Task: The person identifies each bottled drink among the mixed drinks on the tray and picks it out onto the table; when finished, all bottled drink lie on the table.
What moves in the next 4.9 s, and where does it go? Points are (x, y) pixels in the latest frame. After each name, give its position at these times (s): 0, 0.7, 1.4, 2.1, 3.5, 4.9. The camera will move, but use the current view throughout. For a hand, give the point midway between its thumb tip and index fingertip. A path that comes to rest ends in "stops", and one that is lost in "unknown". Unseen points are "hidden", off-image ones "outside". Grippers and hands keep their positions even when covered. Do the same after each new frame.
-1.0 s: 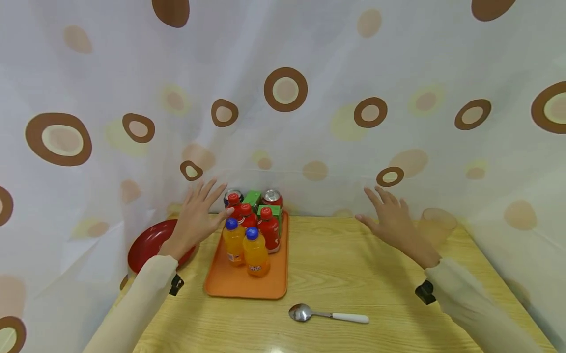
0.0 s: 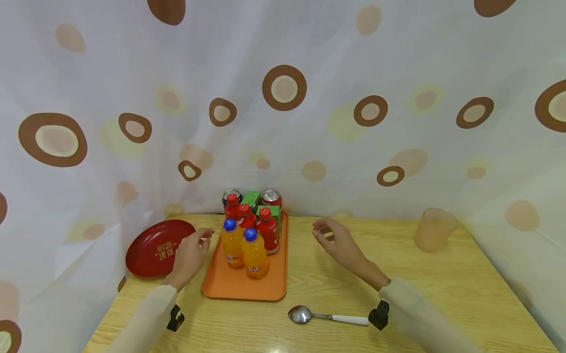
orange soda bottle with blue cap: (254, 255) (254, 255) (264, 256) (262, 255) (338, 222) (337, 218)
left hand: (221, 232) (225, 246) (232, 251) stops
right hand: (318, 228) (292, 240) (274, 247) (267, 243) (346, 210) (343, 209)

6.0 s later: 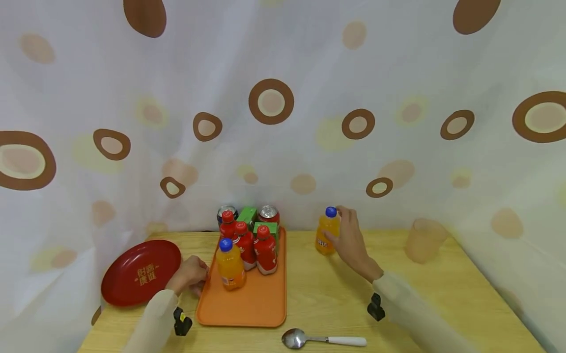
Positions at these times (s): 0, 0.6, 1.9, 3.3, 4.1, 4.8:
red drink bottle with red cap: (265, 250) (265, 250) (265, 250) (292, 243) (371, 234) (368, 232)
right hand: (333, 217) (311, 220) (269, 238) (299, 233) (372, 225) (370, 223)

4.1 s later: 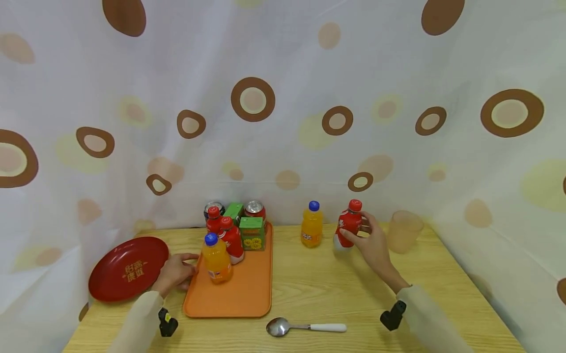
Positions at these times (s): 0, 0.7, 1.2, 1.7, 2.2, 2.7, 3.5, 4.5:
right hand: (353, 218) (352, 216) (352, 217) (352, 218) (354, 217) (354, 209) (320, 218) (247, 231)

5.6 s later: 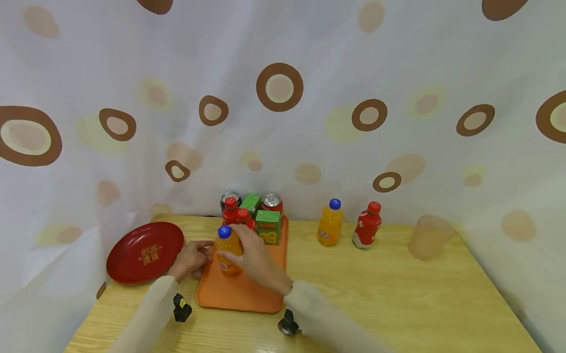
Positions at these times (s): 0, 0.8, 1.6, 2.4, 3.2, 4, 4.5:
orange soda bottle with blue cap: (228, 251) (231, 268) (275, 253) (328, 245) stops
right hand: (230, 237) (236, 252) (284, 235) (335, 229) (334, 232) (300, 219) (269, 217)

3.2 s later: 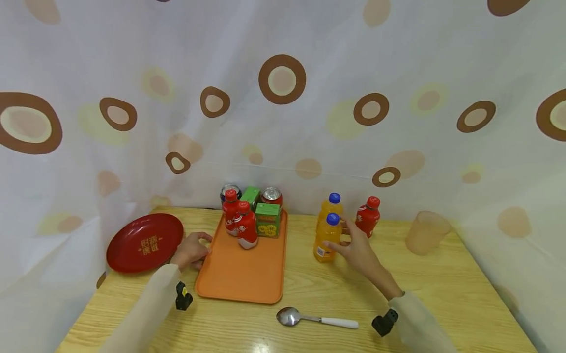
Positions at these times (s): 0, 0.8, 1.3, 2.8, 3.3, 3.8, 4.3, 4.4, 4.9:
red drink bottle with red cap: (246, 226) (246, 226) (246, 226) (243, 239) (248, 245) (265, 245) (287, 248) (294, 250) (338, 265)
right hand: (333, 226) (299, 213) (269, 211) (246, 229) (251, 233) (271, 232) (294, 236) (301, 238) (341, 252)

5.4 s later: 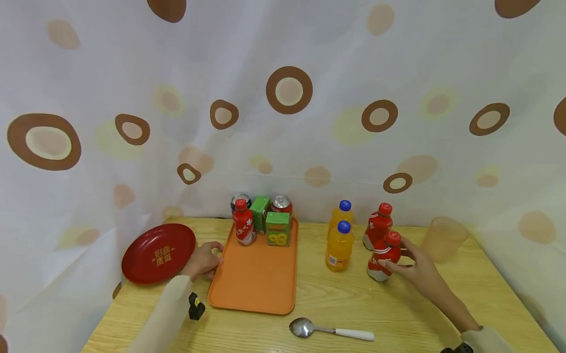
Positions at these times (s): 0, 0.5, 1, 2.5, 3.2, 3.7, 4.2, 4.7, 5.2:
red drink bottle with red cap: (244, 223) (244, 223) (244, 223) (244, 223) (241, 222) (237, 235) (249, 249) (294, 253) (337, 269)
right hand: (389, 245) (386, 244) (385, 216) (259, 209) (247, 211) (243, 224) (254, 236) (297, 242) (338, 259)

